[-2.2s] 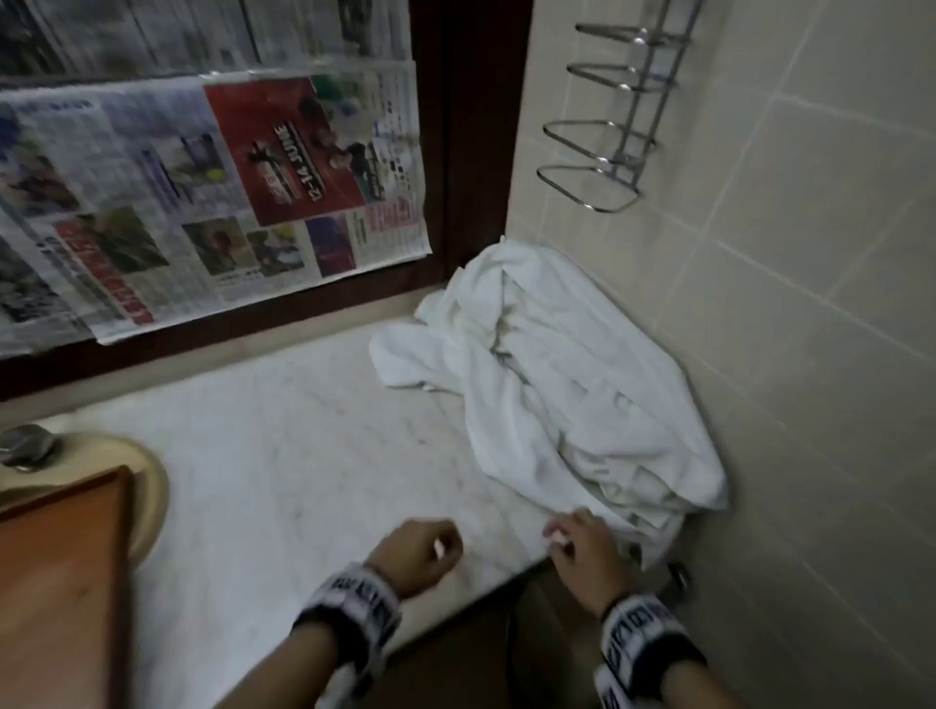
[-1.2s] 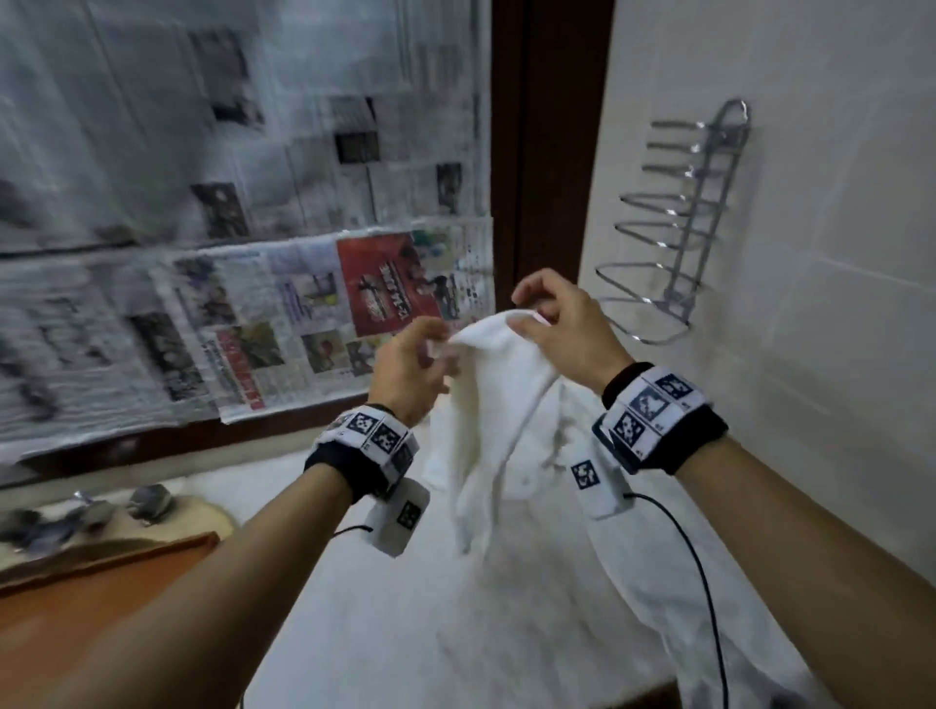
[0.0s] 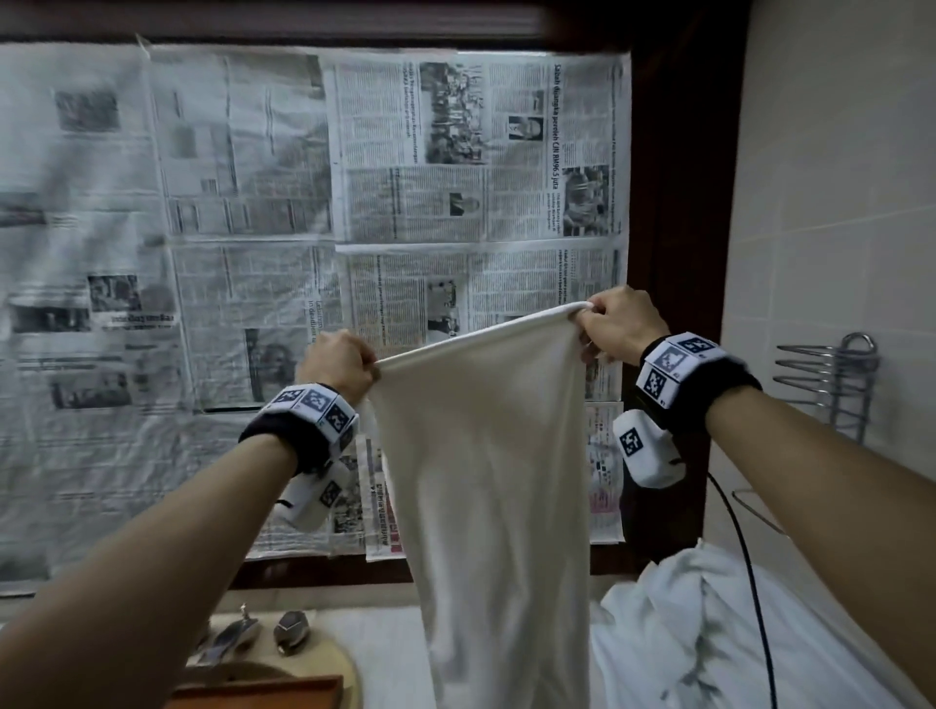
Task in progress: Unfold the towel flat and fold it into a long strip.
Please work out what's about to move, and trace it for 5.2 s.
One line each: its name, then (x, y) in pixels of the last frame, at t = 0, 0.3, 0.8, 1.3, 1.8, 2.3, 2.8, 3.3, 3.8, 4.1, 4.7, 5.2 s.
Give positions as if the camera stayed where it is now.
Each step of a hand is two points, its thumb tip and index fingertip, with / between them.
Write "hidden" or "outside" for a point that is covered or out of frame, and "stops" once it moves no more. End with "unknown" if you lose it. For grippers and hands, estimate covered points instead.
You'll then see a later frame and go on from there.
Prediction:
white hand towel: (494, 526) (492, 513) (488, 504) (490, 584) outside outside outside outside outside outside outside outside
left hand: (377, 365)/(379, 363) (348, 322)/(348, 332) (328, 244)/(329, 267) (367, 314)/(358, 338) (415, 570)/(409, 577) outside/(458, 708) outside/(485, 683) outside outside outside outside outside
right hand: (580, 310)/(576, 333) (600, 284)/(601, 311) (631, 239)/(615, 249) (590, 307)/(581, 319) (554, 560)/(553, 557) outside/(521, 699) outside/(512, 686) outside outside outside outside outside

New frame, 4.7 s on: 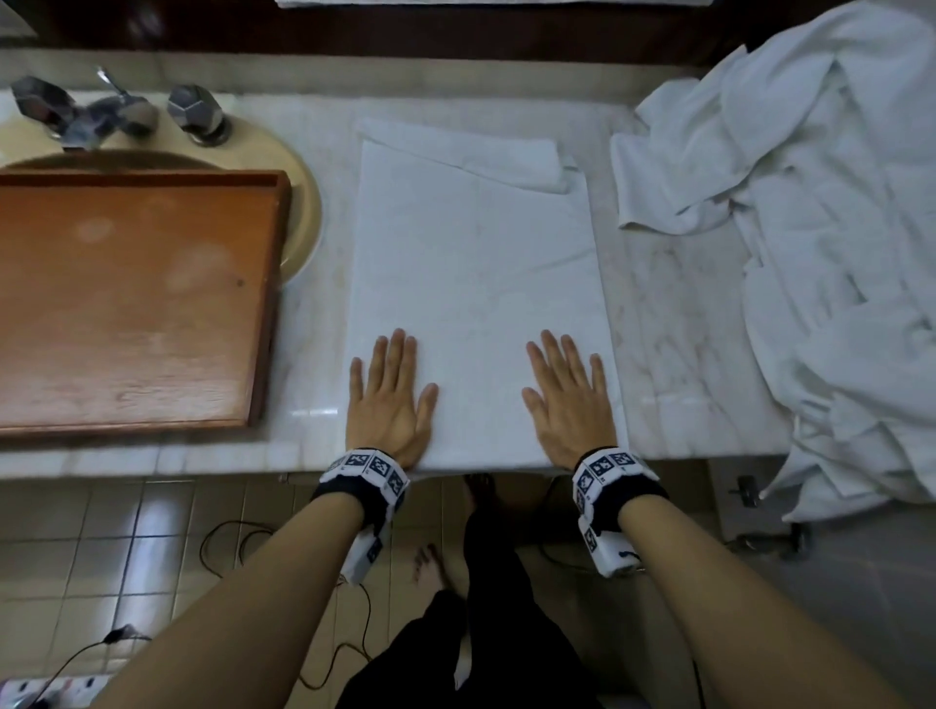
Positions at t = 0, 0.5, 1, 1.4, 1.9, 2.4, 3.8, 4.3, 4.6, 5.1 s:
white hand towel: (477, 307) (476, 311) (481, 310) (476, 309) (486, 306) (480, 271) (483, 264) (480, 290) (484, 288) (480, 299)
left hand: (429, 386)/(409, 341) (464, 327)/(448, 292) (454, 273)/(437, 247) (440, 252)/(420, 215) (459, 223)/(443, 183) (460, 178)/(441, 145) (470, 191)/(464, 165) (406, 240)/(385, 210) (475, 292)/(465, 257) (394, 338)/(378, 302)
right hand: (527, 392)/(530, 351) (492, 340)/(496, 298) (503, 283)/(512, 249) (508, 257)/(517, 218) (520, 210)/(524, 171) (510, 173)/(506, 144) (494, 208)/(496, 172) (549, 269)/(566, 232) (506, 320)/(507, 279) (561, 334)/(583, 298)

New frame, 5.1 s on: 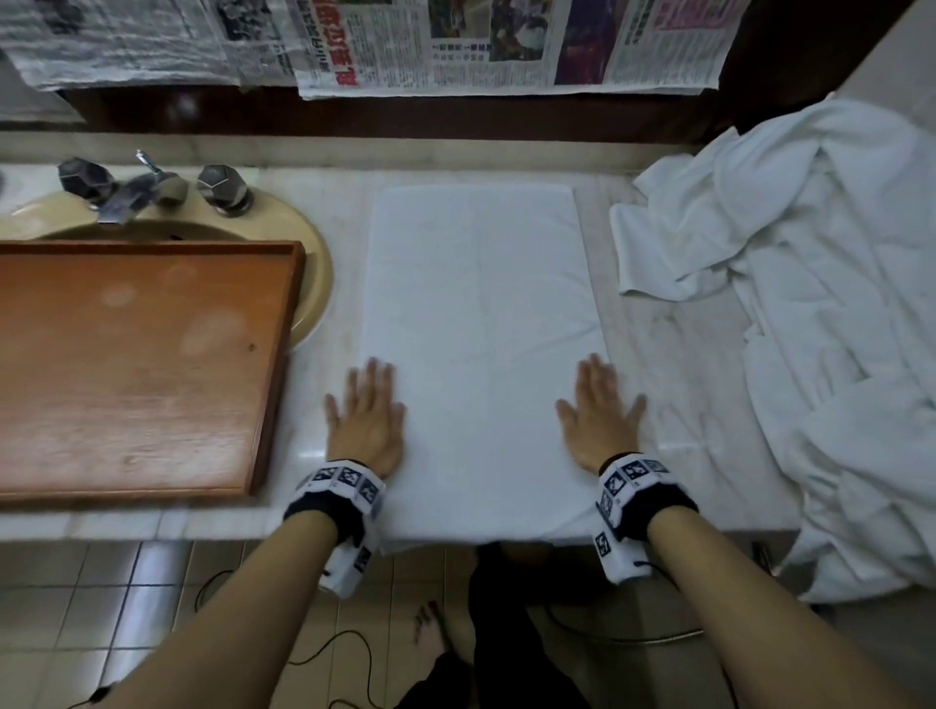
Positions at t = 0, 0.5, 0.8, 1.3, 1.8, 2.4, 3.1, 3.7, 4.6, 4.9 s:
white hand towel: (483, 365) (485, 369) (483, 371) (485, 368) (493, 356) (491, 342) (491, 344) (465, 331) (437, 337) (438, 332)
left hand: (397, 403)/(383, 367) (439, 447)/(431, 402) (413, 402)/(387, 371) (438, 337)/(423, 312) (473, 307)/(464, 279) (426, 259)/(407, 231) (464, 235)/(453, 235) (470, 210)/(478, 239) (380, 264)/(381, 279) (373, 263)/(375, 279)
right hand: (563, 401)/(585, 364) (521, 457)/(524, 413) (551, 408)/(583, 375) (527, 345)/(545, 310) (508, 311)/(508, 276) (559, 221)/(565, 190) (515, 170)/(507, 167) (476, 140)/(477, 154) (421, 193)/(417, 191) (414, 190)/(415, 183)

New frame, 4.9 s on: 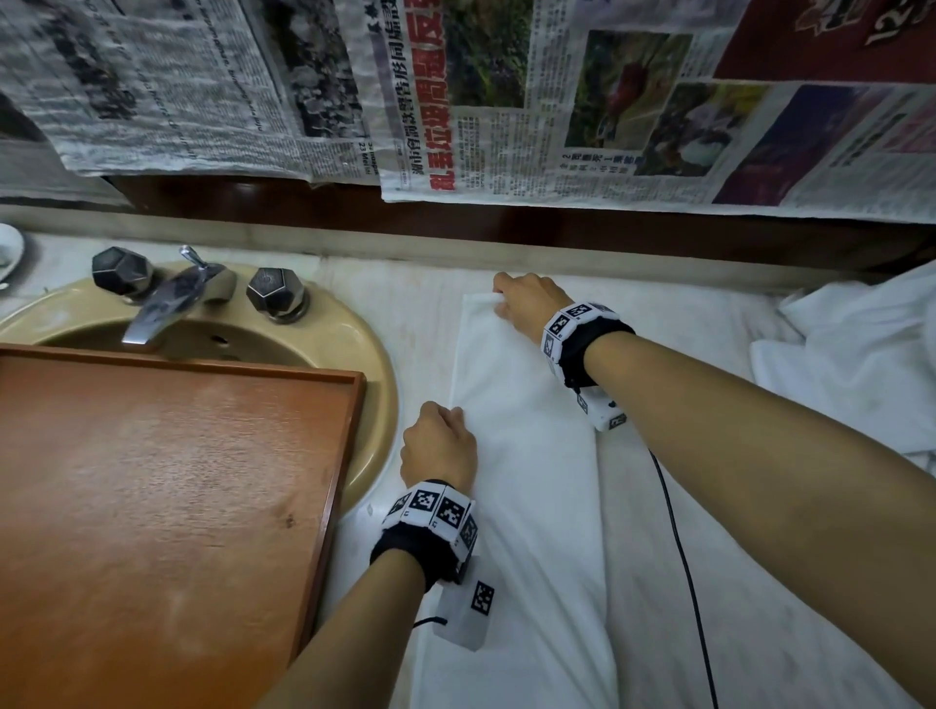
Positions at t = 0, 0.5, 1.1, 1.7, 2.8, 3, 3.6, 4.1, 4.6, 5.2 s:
white hand towel: (524, 497) (524, 488) (526, 534) (531, 589) (530, 639) (526, 644) (520, 634) (514, 650) (512, 628) (509, 615)
left hand: (451, 406)/(450, 423) (454, 406)/(449, 428) (461, 409)/(448, 435) (547, 696)/(569, 671) outside outside outside outside outside outside
right hand: (503, 302)/(503, 291) (490, 388)/(469, 347) (557, 480)/(545, 429) (607, 617)/(584, 564) outside/(591, 579) outside/(591, 576) outside/(431, 695) (478, 677)/(441, 660) (442, 640)/(431, 634) (439, 617)/(432, 617)

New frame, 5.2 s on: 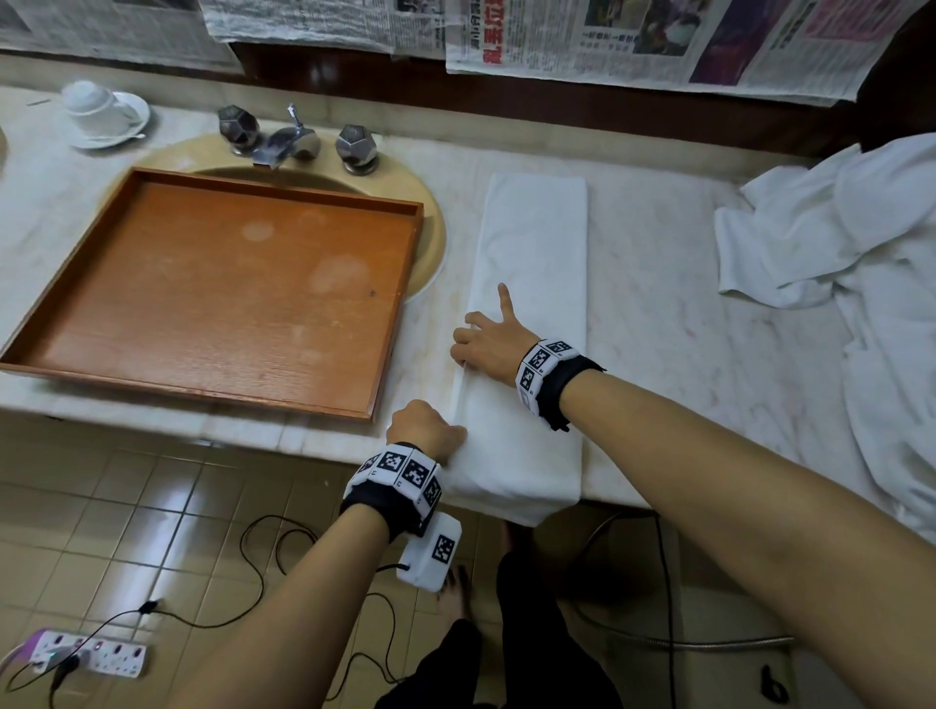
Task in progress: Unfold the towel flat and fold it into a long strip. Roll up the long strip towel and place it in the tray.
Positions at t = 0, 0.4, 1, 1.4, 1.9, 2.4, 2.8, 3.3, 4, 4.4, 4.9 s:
white hand towel: (526, 344) (524, 339) (526, 342) (526, 341) (523, 340) (524, 341) (525, 342) (540, 324) (543, 327) (548, 319) (541, 328)
left hand: (455, 434)/(449, 442) (449, 436)/(441, 443) (462, 415)/(447, 420) (462, 383)/(457, 390) (463, 361)/(442, 344) (533, 286)/(509, 259) (540, 247)/(524, 224) (531, 266)/(531, 236) (548, 243)/(546, 209) (538, 310)/(535, 274) (483, 361)/(476, 325)
right hand: (479, 345)/(472, 355) (476, 346)/(472, 355) (478, 338)/(470, 351) (473, 329)/(473, 342) (508, 319)/(507, 286) (551, 300)/(552, 273) (552, 291)/(562, 260) (568, 278)/(587, 245) (570, 248)/(581, 218) (567, 328)/(577, 290) (600, 380)/(624, 349)

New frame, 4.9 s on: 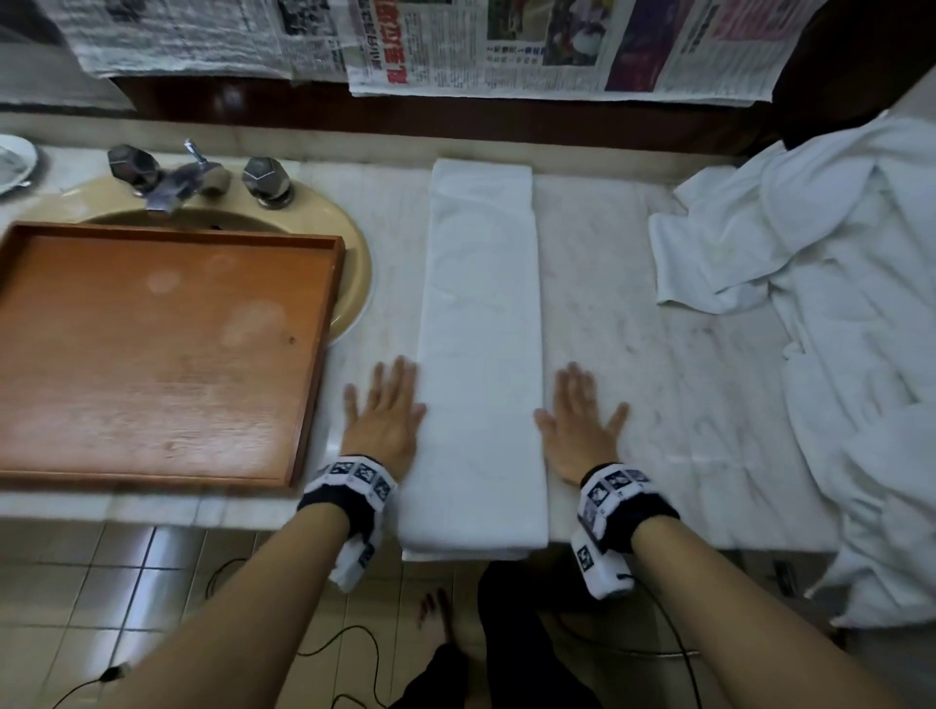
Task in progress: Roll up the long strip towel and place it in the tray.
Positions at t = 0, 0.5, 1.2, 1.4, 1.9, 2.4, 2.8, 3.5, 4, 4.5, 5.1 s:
left hand: (415, 403)/(406, 364) (393, 420)/(379, 380) (414, 459)/(407, 441) (410, 457)/(406, 442) (413, 460)/(403, 473) (401, 472)/(390, 487) (402, 465)/(389, 484) (422, 386)/(388, 357) (466, 319)/(451, 291) (454, 298)/(450, 264) (431, 376)/(421, 339)
right hand: (540, 410)/(564, 374) (544, 418)/(570, 382) (422, 400)/(416, 410) (438, 406)/(434, 416) (421, 391)/(410, 399) (416, 383)/(408, 395) (416, 380)/(403, 390) (487, 399)/(501, 356) (493, 371)/(512, 323) (493, 334)/(513, 292) (497, 393)/(516, 349)

